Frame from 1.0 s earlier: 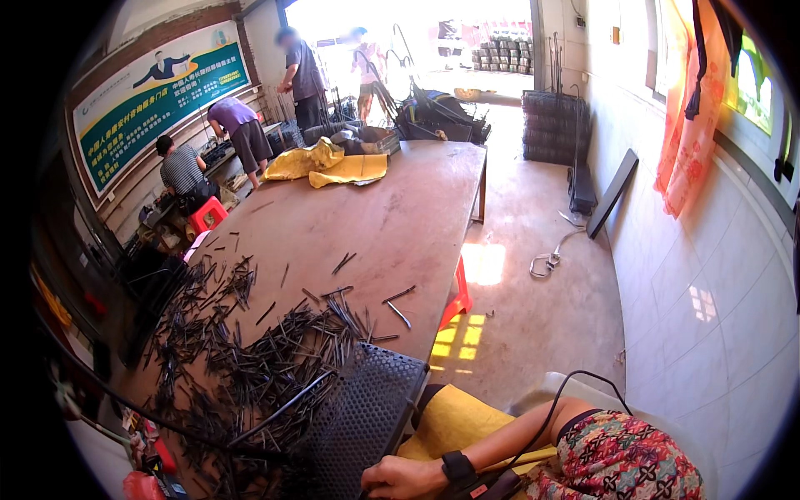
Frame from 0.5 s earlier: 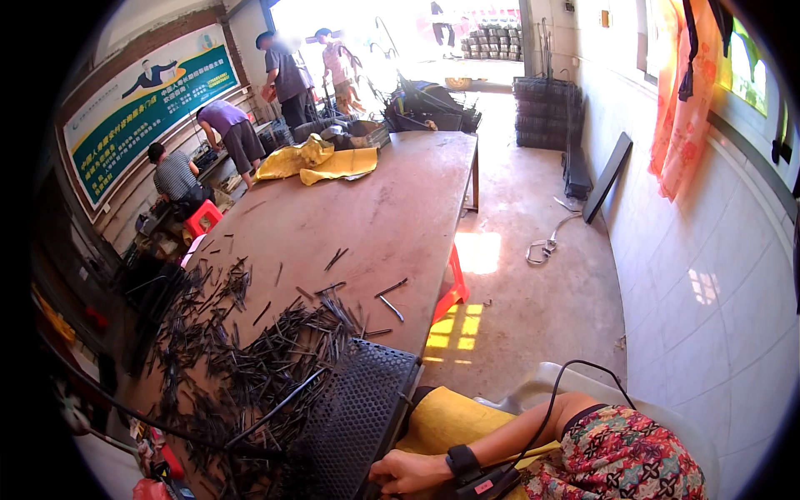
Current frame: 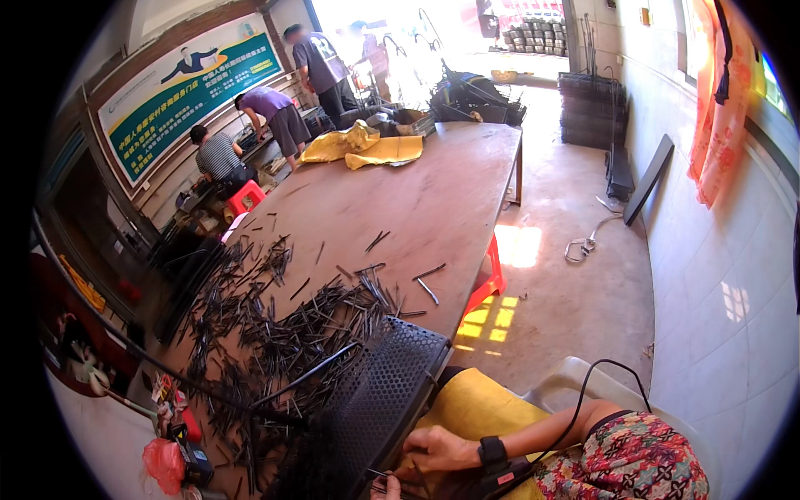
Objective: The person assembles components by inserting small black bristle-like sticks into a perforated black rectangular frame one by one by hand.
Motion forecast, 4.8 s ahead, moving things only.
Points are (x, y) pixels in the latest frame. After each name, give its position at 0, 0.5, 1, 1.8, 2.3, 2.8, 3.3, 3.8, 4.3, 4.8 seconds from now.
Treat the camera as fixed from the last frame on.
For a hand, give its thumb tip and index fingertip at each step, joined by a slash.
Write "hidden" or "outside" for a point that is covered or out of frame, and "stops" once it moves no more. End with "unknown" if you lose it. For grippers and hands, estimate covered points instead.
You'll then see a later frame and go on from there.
bunch of black sticks: (379, 477) outside (398, 476) (385, 478) (382, 480) (385, 476) (380, 477) (388, 475) (387, 475) (381, 474)
black bristle stick: (419, 472) (416, 426) (344, 408) hidden hidden hidden hidden hidden hidden hidden
black bristle stick: hidden hidden hidden hidden hidden hidden (380, 445) (330, 391) (328, 402) hidden
left hand: (386, 475)/(395, 473) (458, 498)/(460, 488) (402, 474)/(404, 464) (387, 474)/(393, 466) (379, 475)/(384, 463) (386, 472)/(397, 465) stops
right hand: (409, 454)/(406, 449) (422, 400)/(423, 393) (348, 390)/(345, 384) (343, 434)/(334, 421) (395, 467)/(378, 461) (382, 464)/(376, 451) (370, 422)/(371, 420) (328, 372)/(326, 368) (325, 395)/(321, 388) (345, 429)/(334, 411)

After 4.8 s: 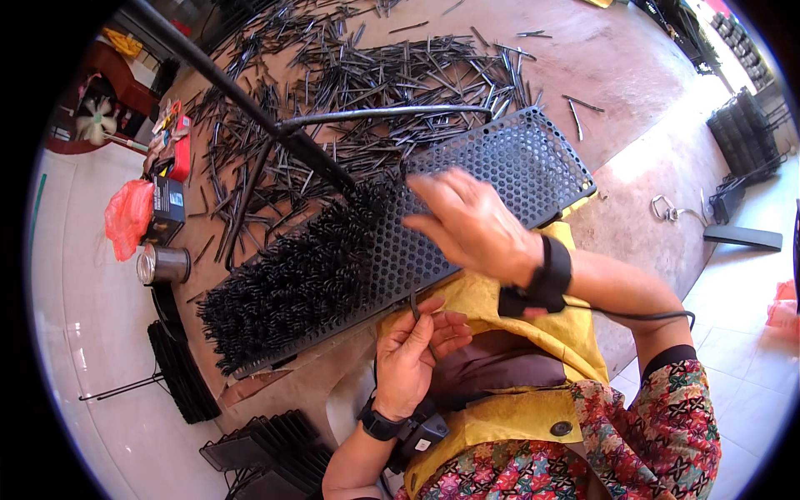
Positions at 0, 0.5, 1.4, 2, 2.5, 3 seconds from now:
left hand: (424, 319)/(443, 303) (435, 321)/(447, 296) (422, 356)/(432, 322) (216, 204)/(211, 213) (237, 152)/(223, 175) (271, 132)/(232, 139)
right hand: (411, 225)/(413, 189) (443, 193)/(448, 183) (408, 204)/(398, 174) (629, 317)/(632, 300) (635, 326)/(637, 313) (636, 331)/(632, 317)

